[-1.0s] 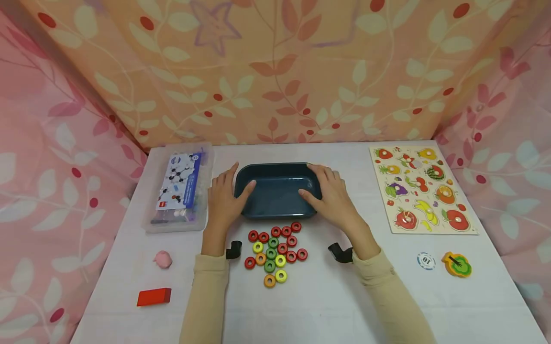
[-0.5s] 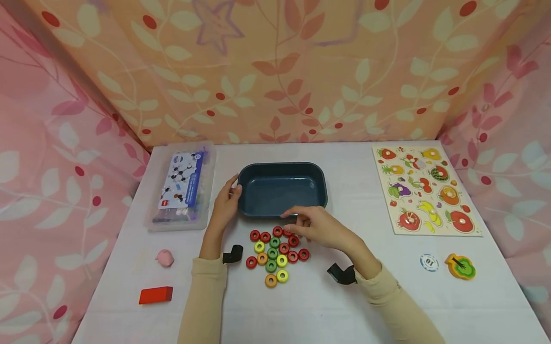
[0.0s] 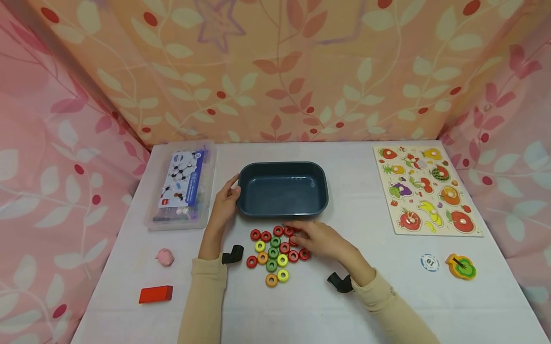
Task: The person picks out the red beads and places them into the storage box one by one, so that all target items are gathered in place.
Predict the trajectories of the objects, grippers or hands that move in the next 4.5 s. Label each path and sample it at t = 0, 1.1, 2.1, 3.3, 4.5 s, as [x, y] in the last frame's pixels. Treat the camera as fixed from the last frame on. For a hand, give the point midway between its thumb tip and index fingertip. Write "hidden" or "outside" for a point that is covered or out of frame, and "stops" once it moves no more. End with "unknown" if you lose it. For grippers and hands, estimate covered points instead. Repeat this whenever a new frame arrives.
red ring bead: [288, 231] [286, 236] [263, 198] [250, 193] [250, 193]
right hand: [286, 234] [281, 240] [259, 197] [252, 213] [247, 239]

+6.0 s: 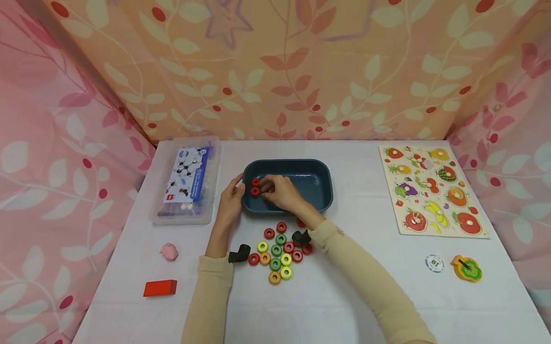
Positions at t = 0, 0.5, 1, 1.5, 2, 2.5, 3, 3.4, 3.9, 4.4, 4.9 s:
red ring bead: [269, 233] [269, 233] [269, 233] [268, 235] [269, 203] [276, 197] [263, 194] stops
right hand: [258, 189] [254, 206] [261, 236] [262, 240] [263, 209] [269, 202] [270, 192] [268, 196] [273, 228] [282, 235] [280, 231]

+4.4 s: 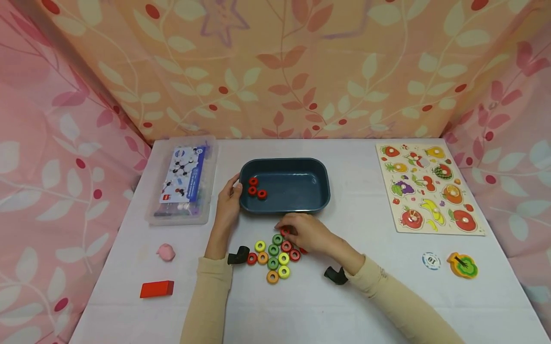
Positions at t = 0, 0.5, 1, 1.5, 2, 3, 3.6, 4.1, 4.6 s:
red ring bead: [284, 231] [283, 226] [276, 199] [269, 194] [266, 187] stops
red ring bead: [286, 246] [286, 246] [286, 246] [286, 246] [286, 246] [287, 246] [282, 242] [282, 197] [277, 201]
right hand: [279, 234] [277, 230] [271, 203] [271, 195] [268, 198] [282, 247] [277, 244] [278, 200] [272, 200]

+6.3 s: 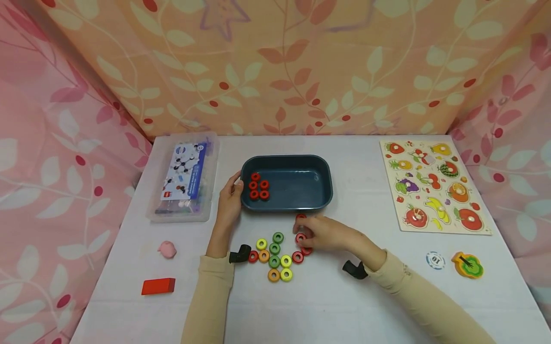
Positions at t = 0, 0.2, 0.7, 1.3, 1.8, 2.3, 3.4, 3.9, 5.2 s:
red ring bead: [300, 238] [297, 237] [283, 199] [279, 192] [263, 190] stops
red ring bead: [307, 250] [307, 250] [307, 250] [307, 250] [307, 250] [307, 250] [298, 231] [288, 189] [270, 195]
right hand: [296, 242] [293, 241] [279, 203] [275, 193] [274, 190] [284, 212] [297, 235] [285, 193] [287, 211]

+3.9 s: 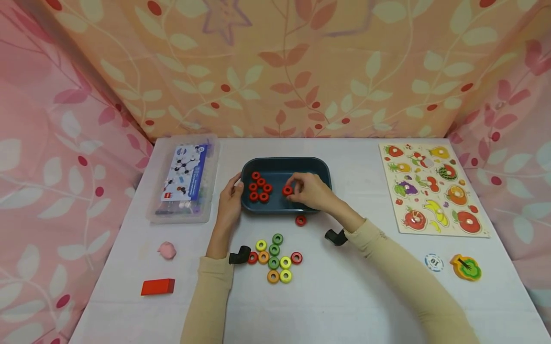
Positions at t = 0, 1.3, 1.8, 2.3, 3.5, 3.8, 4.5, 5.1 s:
red ring bead: [288, 190] [268, 198] stops
red ring bead: [300, 220] [300, 220] [300, 220] [304, 232] [284, 194] [276, 188] [269, 185] [269, 185]
right hand: [285, 194] [287, 212] [300, 230] [302, 237] [282, 196] [277, 190] [277, 196] [294, 257]

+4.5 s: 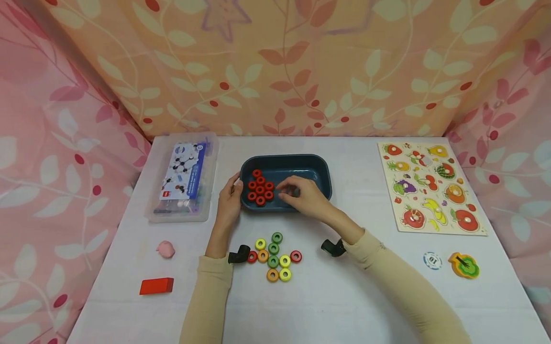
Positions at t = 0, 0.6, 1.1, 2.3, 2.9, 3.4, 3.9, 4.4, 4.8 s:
red ring bead: [296, 256] [296, 256] [289, 237] [268, 174] stops
right hand: [276, 195] [294, 256] [287, 243] [275, 192] [269, 205] [253, 257] [251, 259] [254, 266] [253, 267]

